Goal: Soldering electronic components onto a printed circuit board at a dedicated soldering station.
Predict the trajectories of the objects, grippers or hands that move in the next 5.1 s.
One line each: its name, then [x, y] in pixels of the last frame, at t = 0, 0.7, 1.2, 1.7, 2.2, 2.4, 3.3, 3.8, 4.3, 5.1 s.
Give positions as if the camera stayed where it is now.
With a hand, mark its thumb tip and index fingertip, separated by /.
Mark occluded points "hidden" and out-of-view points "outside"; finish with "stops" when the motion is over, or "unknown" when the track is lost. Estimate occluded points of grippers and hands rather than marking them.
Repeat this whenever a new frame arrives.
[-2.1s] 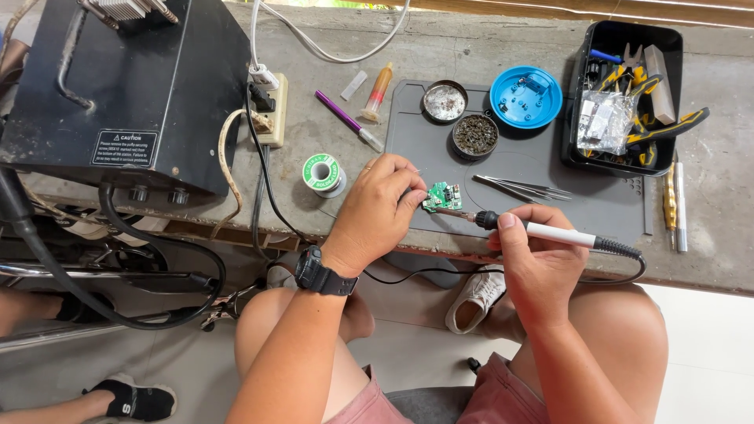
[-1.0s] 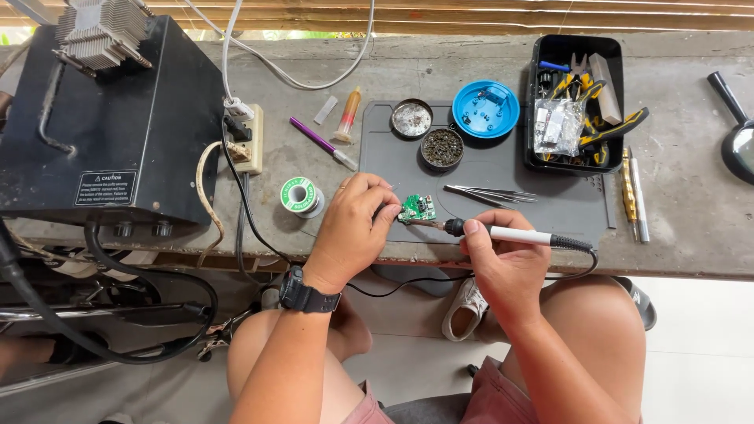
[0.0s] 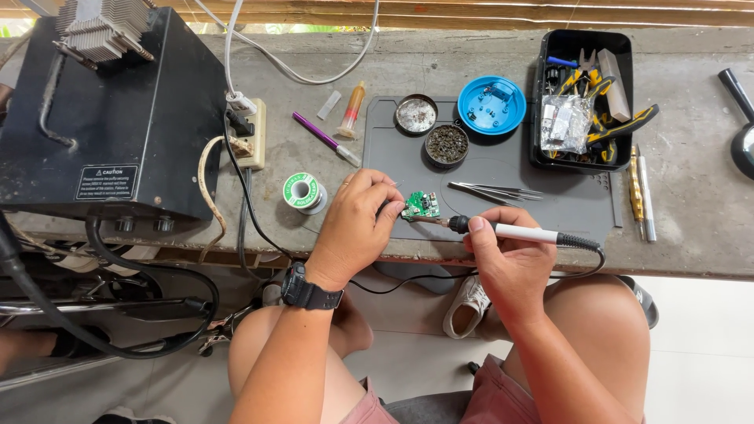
right hand: [476, 217]/[480, 219] [494, 222]/[511, 211] [481, 222]/[500, 214] [473, 222]/[491, 215] stops

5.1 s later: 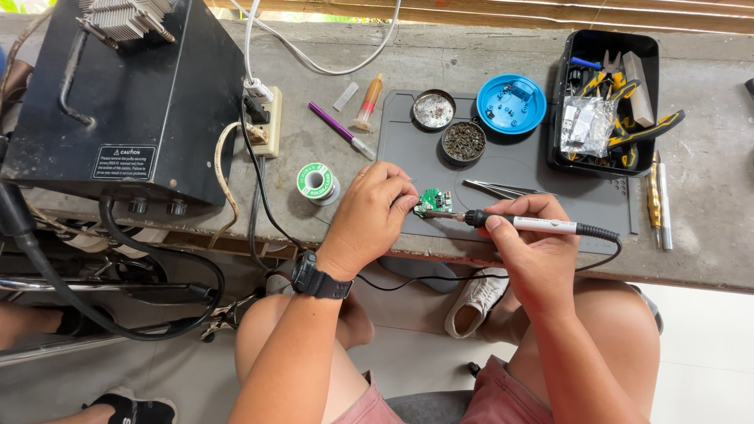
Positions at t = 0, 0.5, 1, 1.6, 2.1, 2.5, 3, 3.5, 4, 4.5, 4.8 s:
white and black soldering iron: [517, 223] [519, 223] [544, 219] [506, 235] [488, 230] [479, 224] [477, 228] [482, 230] [496, 224] [493, 228] [482, 220]
thin piece of solder wire: hidden hidden hidden [404, 180] [408, 181] [411, 181] [413, 186] stops
right hand: [487, 222]/[505, 215] [492, 220]/[510, 214] [530, 215]/[543, 211] [479, 226]/[485, 216] [461, 225]/[464, 210] [455, 223]/[459, 206] [454, 223]/[456, 208] [454, 224]/[462, 208] [454, 224]/[480, 202] [453, 227]/[479, 203] [452, 217]/[465, 194]

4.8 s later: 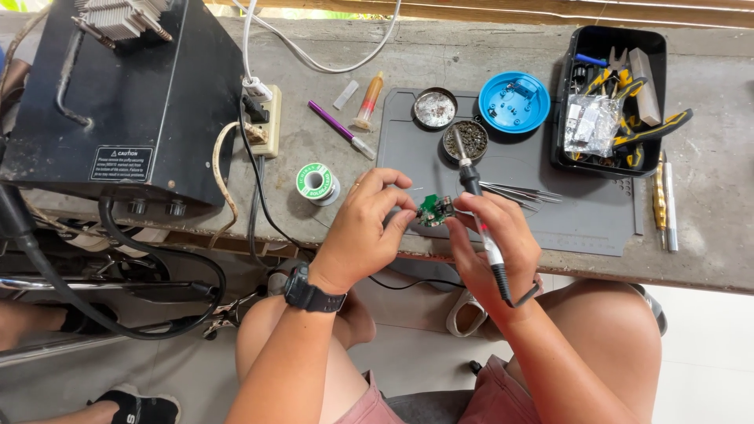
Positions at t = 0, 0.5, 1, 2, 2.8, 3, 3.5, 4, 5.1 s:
white and black soldering iron: [482, 221] [484, 217] [580, 159] [539, 157] [596, 221] [585, 228] [559, 216] [560, 211] [562, 226]
small green circuit board: [435, 210] [435, 211] [430, 207] [420, 203] [425, 219] [426, 218] [414, 204] [430, 191] [461, 198]
thin piece of solder wire: [415, 188] [404, 198] [317, 225] stops
left hand: [413, 209]/[409, 214] [415, 206]/[422, 187] [415, 203]/[416, 205] [409, 209]/[415, 191] [427, 239]/[432, 198] [432, 239]/[427, 202] [406, 207]/[405, 194] [421, 184]/[429, 172] [455, 190]/[458, 178]
right hand: [451, 219]/[465, 195] [456, 217]/[465, 192] [556, 157]/[559, 142] [509, 148]/[520, 145] [580, 207]/[573, 204] [571, 218]/[563, 214] [555, 216]/[553, 212] [550, 202]/[551, 207] [549, 211]/[552, 218]

